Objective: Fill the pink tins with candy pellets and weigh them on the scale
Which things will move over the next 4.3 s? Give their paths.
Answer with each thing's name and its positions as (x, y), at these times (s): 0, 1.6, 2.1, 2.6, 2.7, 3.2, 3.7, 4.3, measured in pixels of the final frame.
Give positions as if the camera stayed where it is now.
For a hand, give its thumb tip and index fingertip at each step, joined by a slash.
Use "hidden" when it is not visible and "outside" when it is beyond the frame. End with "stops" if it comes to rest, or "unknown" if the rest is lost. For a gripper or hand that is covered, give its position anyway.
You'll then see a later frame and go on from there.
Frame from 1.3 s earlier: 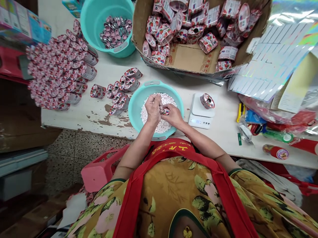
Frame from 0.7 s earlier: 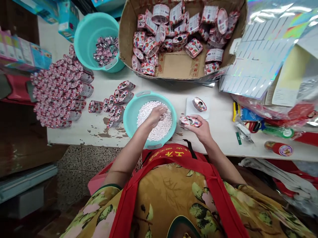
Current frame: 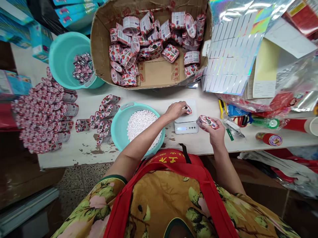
pink strawberry tin: (187, 109) (107, 140) stops
pink strawberry tin: (208, 123) (185, 106) stops
pink strawberry tin: (191, 71) (190, 71) (172, 91) (152, 115) (151, 117) (146, 128) (143, 125) (144, 124)
left hand: (187, 111)/(187, 108) (111, 141)/(111, 143) (147, 135)/(142, 133) (144, 125)/(148, 128) (138, 125)/(144, 128) (117, 123)/(123, 128) (112, 117)/(122, 124) (116, 113)/(124, 120)
right hand: (202, 124)/(208, 118) (178, 52)/(185, 57) unknown

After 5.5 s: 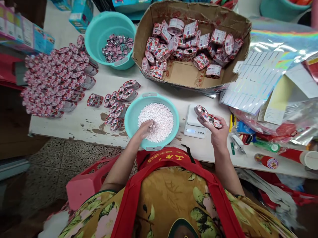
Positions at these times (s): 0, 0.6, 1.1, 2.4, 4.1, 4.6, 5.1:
pink strawberry tin: (201, 111) (201, 111) (201, 111) (102, 117) stops
pink strawberry tin: (211, 121) (230, 128) (231, 128) (202, 115) (204, 116) (126, 90) (89, 118)
pink strawberry tin: (214, 71) (214, 71) (214, 71) (214, 71) (214, 71) (212, 70) (190, 92)
left hand: (156, 121)/(155, 124) (201, 113)/(204, 114) (202, 105)/(202, 103) (115, 114)/(116, 117) (203, 114)/(205, 115) (124, 96)/(126, 97) (88, 116)/(88, 120)
right hand: (204, 123)/(211, 116) (227, 128)/(235, 125) (228, 128)/(235, 125) (225, 124)/(226, 124) (233, 122)/(233, 122) (212, 47)/(217, 57) unknown

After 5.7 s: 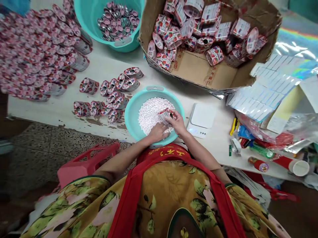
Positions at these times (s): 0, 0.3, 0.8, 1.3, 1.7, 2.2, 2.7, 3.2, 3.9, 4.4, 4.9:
pink strawberry tin: (167, 116) (166, 116) (160, 117) (160, 115) (160, 115) (162, 113) (162, 113) (165, 114) (166, 117) (205, 119) (205, 118)
left hand: (168, 132)/(168, 127) (157, 121)/(155, 122) (145, 105)/(146, 108) (139, 99)/(143, 108) (142, 98)/(146, 106) (146, 96)/(153, 102) (143, 96)/(147, 103) (158, 110)/(156, 111) (152, 115)/(152, 115) (158, 113)/(157, 116) (158, 115)/(158, 114)
right hand: (165, 117)/(168, 111) (164, 121)/(163, 115) (156, 124)/(155, 116) (153, 123)/(153, 115) (155, 122)/(155, 114) (155, 120)/(157, 112) (158, 120)/(158, 110) (161, 119)/(162, 111) (166, 123)/(167, 115) (203, 122)/(209, 116) (223, 131)/(225, 130)

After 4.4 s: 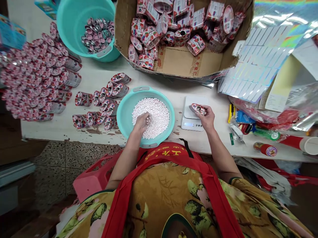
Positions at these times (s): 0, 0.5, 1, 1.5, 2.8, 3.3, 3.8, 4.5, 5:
bunch of pink tins: (105, 102) (105, 102) (105, 102) (105, 102) (95, 108) (78, 103) stops
small bunch of pink tins: (119, 85) (119, 85) (119, 85) (119, 85) (119, 85) (119, 85) (115, 84) (97, 89) (97, 89)
left hand: (150, 112)/(150, 115) (150, 114)/(150, 112) (161, 114)/(159, 113) (197, 110)/(198, 111) (107, 118)/(111, 115) (90, 109)/(93, 106) (119, 93)/(111, 89) (118, 107)/(123, 108) (161, 127)/(153, 120)
right hand: (195, 112)/(201, 106) (218, 118)/(221, 117) (218, 118)/(221, 117) (220, 120)/(222, 118) (107, 103)/(101, 100) (87, 95)/(80, 91) (125, 91)/(111, 75) unknown

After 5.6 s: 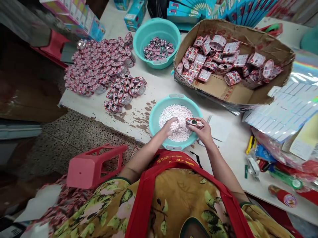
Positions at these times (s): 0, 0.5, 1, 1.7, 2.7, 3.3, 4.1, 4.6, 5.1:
pink strawberry tin: (195, 123) (181, 127) (183, 124) (185, 123) (211, 128) (219, 130) stops
pink strawberry tin: (204, 75) (204, 75) (204, 75) (204, 75) (204, 75) (204, 75) (210, 97) (179, 130) (181, 124)
left hand: (178, 116)/(177, 122) (176, 109)/(174, 116) (179, 104)/(177, 112) (183, 102)/(180, 112) (182, 117)/(182, 117) (184, 140)/(182, 138) unknown
right hand: (189, 126)/(193, 120) (177, 131)/(178, 124) (180, 128)/(181, 121) (181, 126)/(182, 120) (205, 131)/(210, 125) (221, 100)/(226, 96) (202, 99)/(205, 92) (175, 132)/(176, 126) (178, 127)/(178, 121)

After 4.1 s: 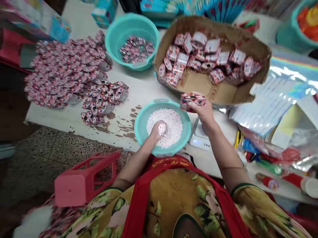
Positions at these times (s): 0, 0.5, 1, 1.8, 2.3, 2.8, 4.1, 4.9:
pink strawberry tin: (207, 130) (207, 130) (207, 130) (207, 130) (207, 130) (207, 130) (211, 132) (159, 106)
pink strawberry tin: (193, 102) (167, 137) (169, 131) (170, 129) (170, 130) (213, 145) (236, 153) (213, 129)
right hand: (185, 105)/(189, 96) (163, 140)/(163, 133) (165, 134)/(165, 128) (164, 131)/(166, 125) (165, 135)/(168, 125) (206, 148)/(210, 139) (231, 152)/(237, 148) (210, 130)/(216, 125)

